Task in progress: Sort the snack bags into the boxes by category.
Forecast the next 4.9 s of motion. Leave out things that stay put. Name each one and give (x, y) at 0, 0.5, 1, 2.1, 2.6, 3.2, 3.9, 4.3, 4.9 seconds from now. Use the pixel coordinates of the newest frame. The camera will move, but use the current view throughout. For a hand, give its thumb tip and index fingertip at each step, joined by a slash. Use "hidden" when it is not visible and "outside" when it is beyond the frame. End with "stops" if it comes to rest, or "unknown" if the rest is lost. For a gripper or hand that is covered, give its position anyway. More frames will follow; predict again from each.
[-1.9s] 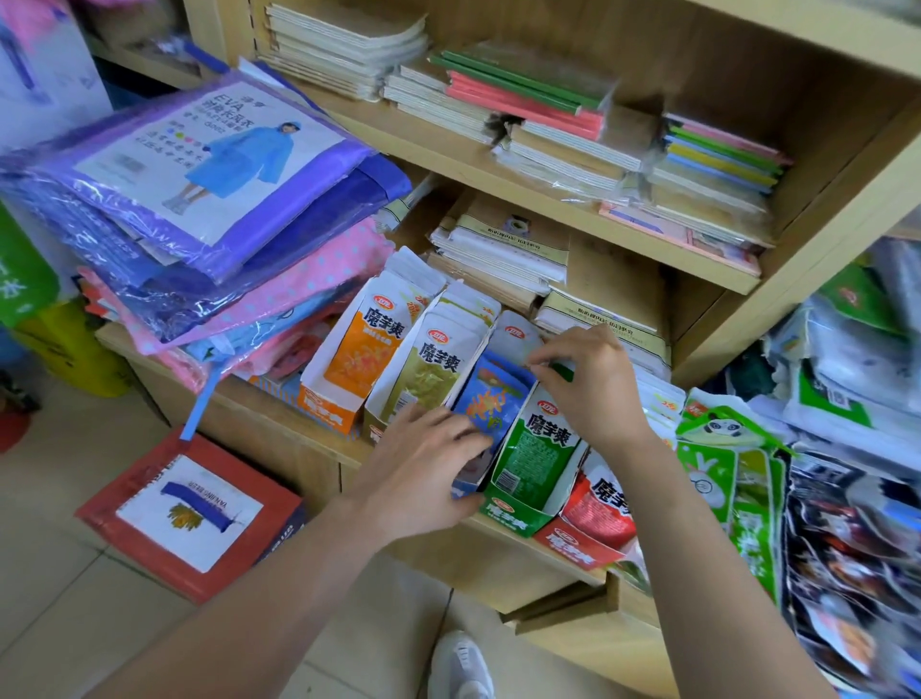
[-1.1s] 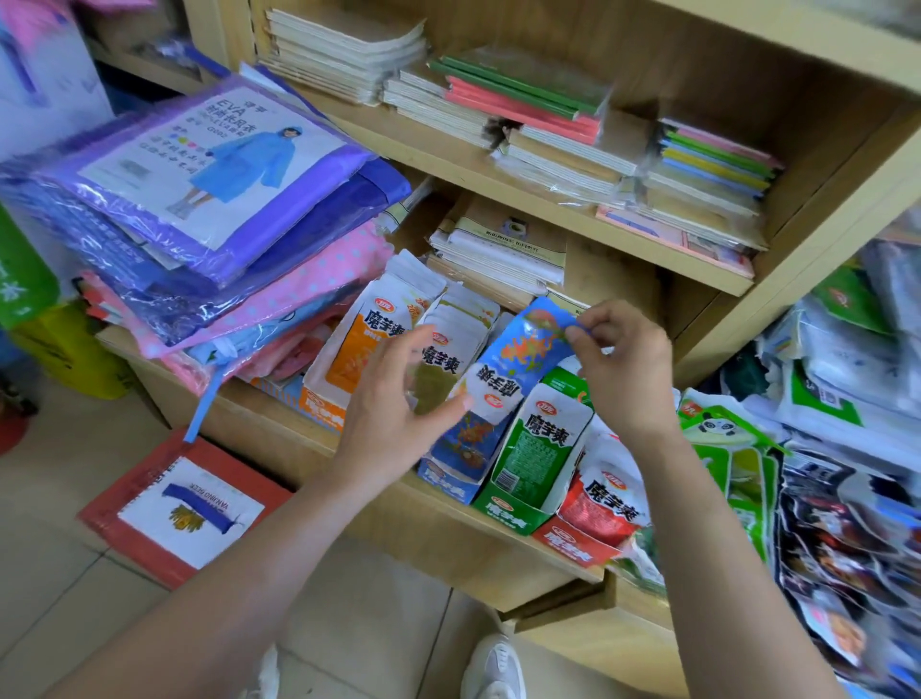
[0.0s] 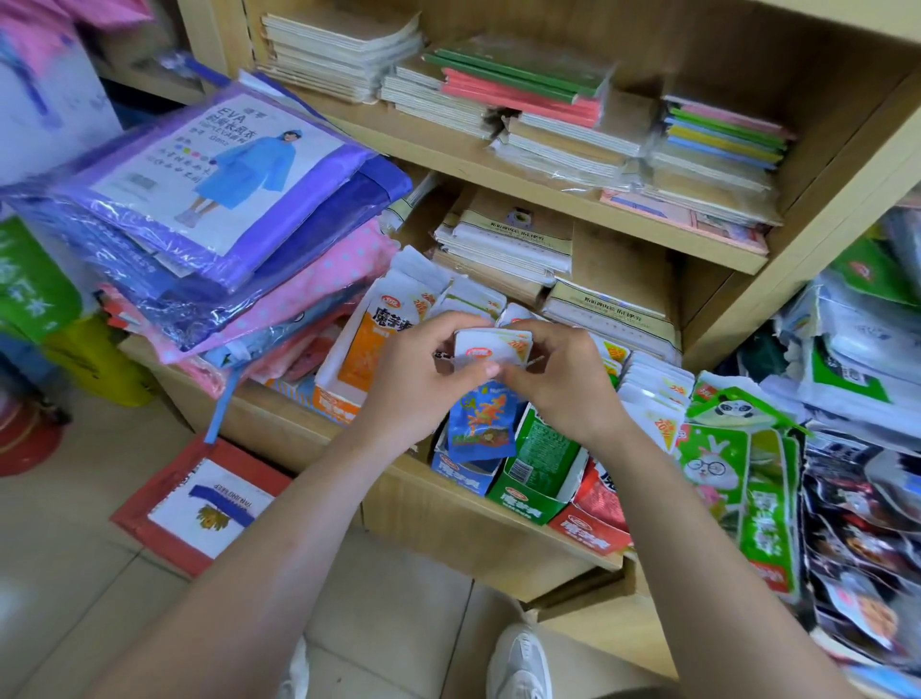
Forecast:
green konjac snack packet: (544, 450) (544, 450) (544, 450) (584, 386) (585, 388) (568, 398) (560, 430) (568, 459) (573, 432)
red konjac snack packet: (600, 493) (600, 493) (600, 493) (600, 493) (600, 493) (600, 493) (600, 493) (600, 493) (625, 479)
left hand: (492, 364)/(488, 327) (494, 447)/(499, 405) (499, 434)/(503, 401) (547, 411)/(543, 359) (566, 384)/(587, 364) (563, 397)/(550, 393) (547, 428)/(549, 367) (594, 463)/(604, 403) (611, 502)/(614, 489)
right hand: (495, 365)/(492, 353) (526, 376)/(520, 327) (562, 341)/(560, 310) (631, 339)/(629, 336) (621, 334)/(620, 331) (594, 365)/(596, 354) (614, 371)/(614, 353) (637, 493)/(641, 428) (651, 512)/(668, 460)

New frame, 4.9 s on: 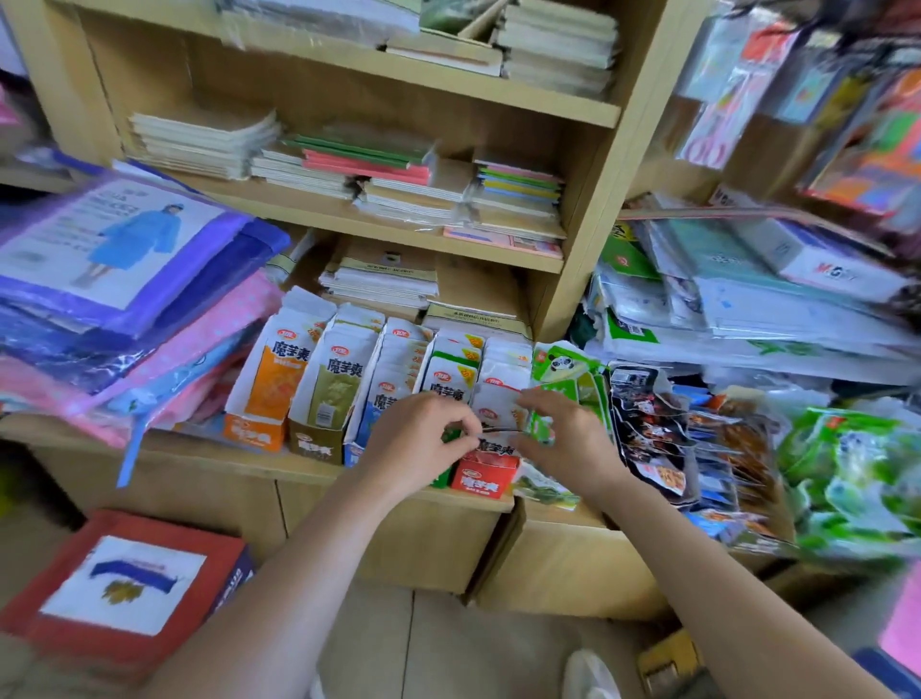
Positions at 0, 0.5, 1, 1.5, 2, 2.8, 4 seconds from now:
red konjac snack packet: (494, 425) (487, 431) (484, 430) (489, 426) (490, 427) (502, 390) (489, 431)
left hand: (479, 434)/(480, 426) (491, 397)/(495, 396) (488, 405)/(485, 400) (474, 442)/(483, 438) (488, 403)/(490, 402) (475, 375)/(471, 356) (487, 466)/(482, 397)
right hand: (512, 440)/(517, 402) (518, 424)/(529, 418) (508, 409)/(521, 414) (525, 409)/(530, 414) (526, 409)/(533, 409) (517, 407)/(524, 409) (496, 474)/(511, 388)

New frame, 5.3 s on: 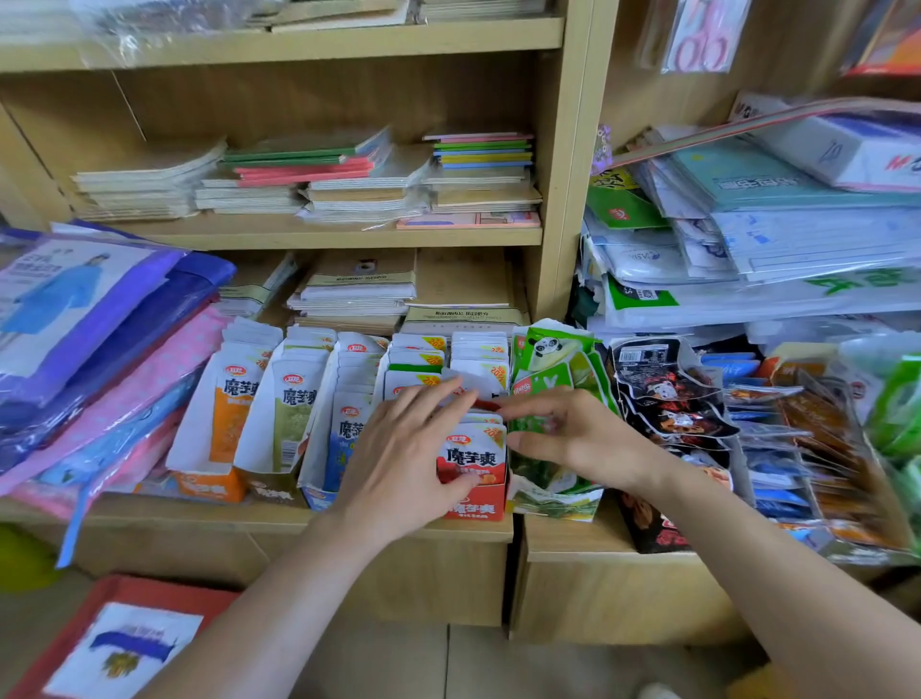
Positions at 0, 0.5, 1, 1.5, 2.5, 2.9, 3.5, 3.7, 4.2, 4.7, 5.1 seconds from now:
red konjac snack packet: (472, 454) (482, 472) (479, 469) (476, 470) (475, 459) stops
red konjac snack packet: (482, 404) (482, 404) (482, 404) (475, 414) (426, 353) (463, 397) (461, 418) (464, 419) hidden hidden hidden
green rabbit seaweed packet: (545, 425) (545, 425) (545, 425) (545, 425) (545, 425) (545, 425) (545, 425) (545, 425) (545, 425) (545, 425) (564, 419)
green rabbit seaweed packet: (597, 389) (597, 389) (597, 389) (597, 389) (597, 389) (597, 389) (597, 389) (597, 389) (597, 389) (597, 389) (616, 428)
left hand: (481, 470)/(473, 386) (471, 483)/(468, 448) (472, 470)/(465, 431) (477, 464)/(476, 437) (401, 332)/(394, 324) (466, 349)/(459, 342) (447, 390)/(455, 384) (460, 399)/(476, 403) (444, 411)/(439, 397) (510, 445)/(515, 405) (591, 507)/(563, 461)
right hand: (505, 435)/(492, 410) (518, 455)/(500, 393) (518, 460)/(495, 431) (496, 403)/(499, 396) (503, 390)/(503, 376) (491, 396)/(487, 391) (496, 420)/(496, 423) (486, 415)/(487, 401) (518, 416)/(520, 395) (606, 422)/(608, 397) (614, 437)/(616, 398)

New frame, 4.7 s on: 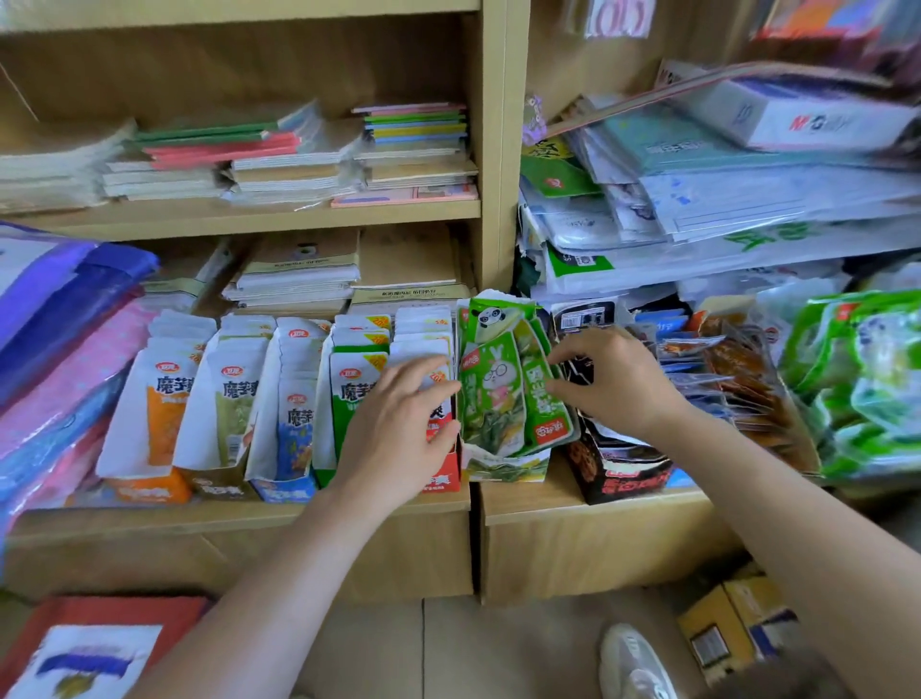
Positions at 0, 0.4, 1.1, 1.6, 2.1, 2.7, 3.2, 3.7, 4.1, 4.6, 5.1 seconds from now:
green rabbit seaweed packet: (494, 392) (500, 385) (485, 350) (446, 354) (494, 324) (379, 331) (385, 347) (419, 352) (435, 331) (411, 351) (308, 351)
green rabbit seaweed packet: (543, 389) (554, 387) (553, 363) (510, 346) (488, 297) (345, 323) (330, 322) (357, 319) (406, 322) (384, 339) hidden
green rabbit seaweed packet: hidden hidden hidden hidden (534, 408) (526, 383) (512, 387) (554, 330) (489, 359) (451, 370) (376, 360)
left hand: (458, 415)/(461, 376) (539, 466)/(511, 426) (448, 342)/(442, 378) (399, 352)/(403, 353) (433, 357)/(420, 323) (364, 348)/(354, 338) (366, 355)/(358, 344) (398, 352)/(398, 347) (429, 347)/(443, 336) (447, 378)/(411, 325) (375, 359)/(326, 326)
right hand: (548, 384)/(550, 361) (557, 398)/(558, 361) (531, 406)/(529, 356) (489, 393)/(474, 348) (532, 321)/(519, 313) (529, 359)/(543, 332) (514, 376)/(525, 318) (559, 318)/(575, 314) (510, 348)/(511, 346) (468, 353)/(475, 323) (488, 393)/(482, 352)

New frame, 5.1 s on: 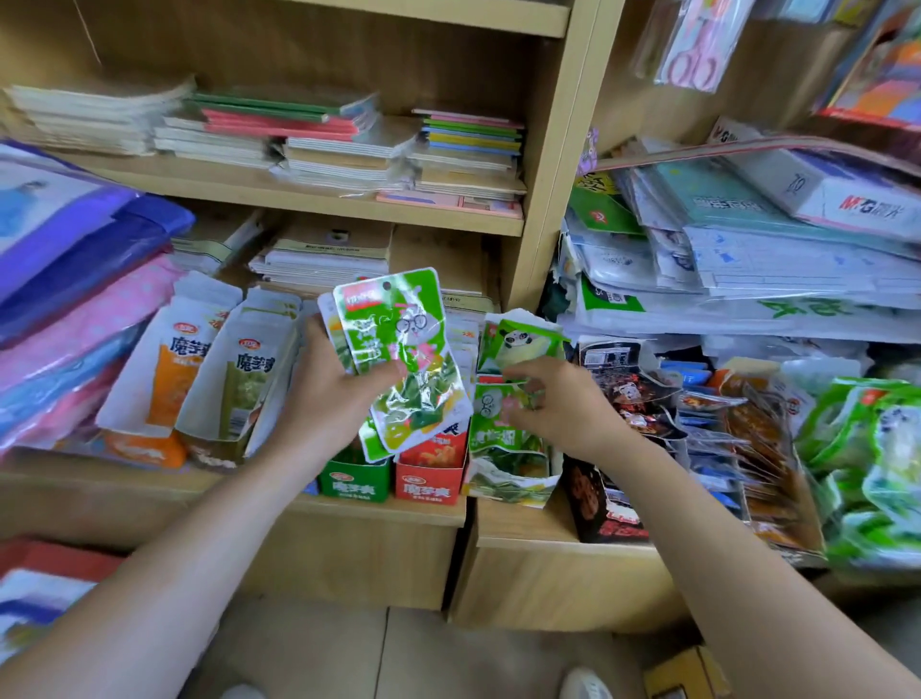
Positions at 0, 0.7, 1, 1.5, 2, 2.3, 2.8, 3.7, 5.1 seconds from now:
green rabbit seaweed packet: (337, 339) (330, 369) (340, 382) (340, 377) (349, 374) (359, 373) (370, 361) (450, 362) hidden
green rabbit seaweed packet: (403, 360) (388, 391) (398, 402) (399, 408) (405, 409) (413, 405) (427, 389) (527, 383) (550, 423)
green rabbit seaweed packet: (507, 427) (515, 435) (518, 435) (518, 436) (521, 437) (520, 419) (533, 403) (656, 310) (762, 320)
bunch of green seaweed packets: hidden hidden hidden hidden hidden hidden (528, 450) (583, 338) (632, 336)
left hand: (402, 359)/(358, 317) (385, 393)/(348, 348) (393, 400)/(362, 359) (390, 408)/(367, 356) (400, 414)/(380, 363) (412, 406)/(378, 351) (422, 393)/(388, 343) (508, 396)/(481, 349) (524, 390)/(544, 312)
right hand: (504, 413)/(503, 371) (495, 454)/(515, 393) (489, 449)/(516, 392) (492, 455)/(503, 377) (490, 453)/(504, 371) (494, 421)/(508, 363) (522, 397)/(543, 362) (653, 295)/(666, 307) (758, 305)/(773, 306)

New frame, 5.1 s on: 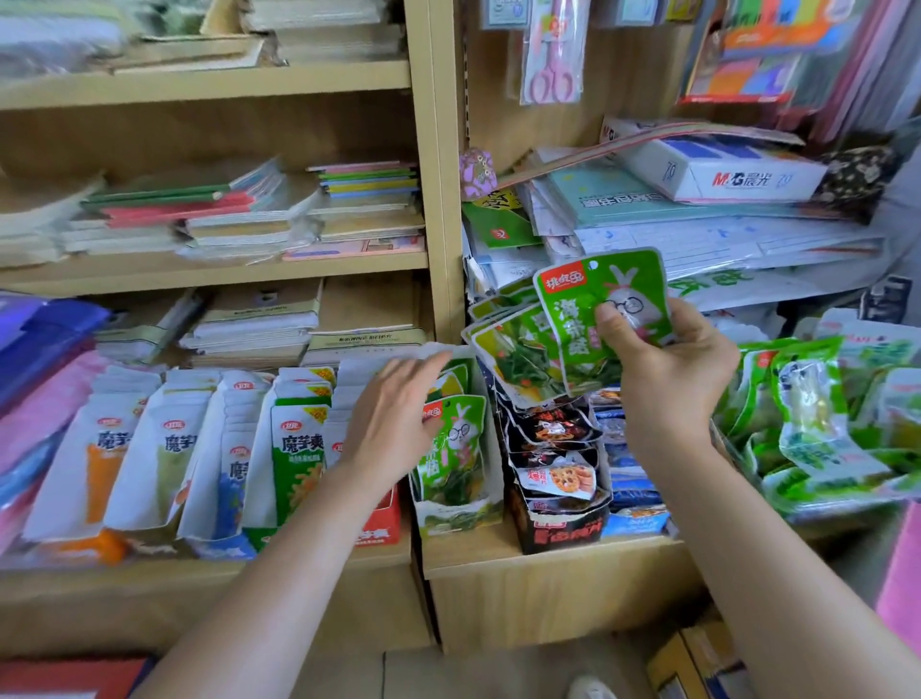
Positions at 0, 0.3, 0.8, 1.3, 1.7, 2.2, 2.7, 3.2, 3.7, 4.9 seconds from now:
green rabbit seaweed packet: (452, 450) (444, 436) (444, 436) (443, 436) (442, 436) (441, 435) (443, 447) (440, 448) (437, 470) hidden
green rabbit seaweed packet: (607, 320) (591, 336) (600, 337) (473, 379) (450, 389) (531, 358) (539, 366) (534, 366) (455, 384) (441, 450)
bunch of green seaweed packets: (518, 350) (509, 371) (509, 374) (455, 435) (449, 452) (447, 355) (452, 364) (445, 372) hidden (437, 371)
left hand: (440, 417)/(442, 341) (438, 398)/(440, 382) (419, 359)/(431, 333) (406, 418)/(402, 377) (433, 429)/(403, 376) (428, 436)/(399, 380) (431, 379)/(425, 312) (435, 384)/(434, 375) (398, 383)/(406, 351) (442, 465)/(418, 389)
right hand: (604, 305)/(620, 303) (590, 323)/(602, 320) (597, 325)/(605, 319) (469, 367)/(481, 362) (444, 370)/(450, 364) (556, 339)/(549, 345) (558, 363)/(561, 358) (553, 358)/(560, 365) (475, 382)/(484, 379) (469, 436)/(449, 391)

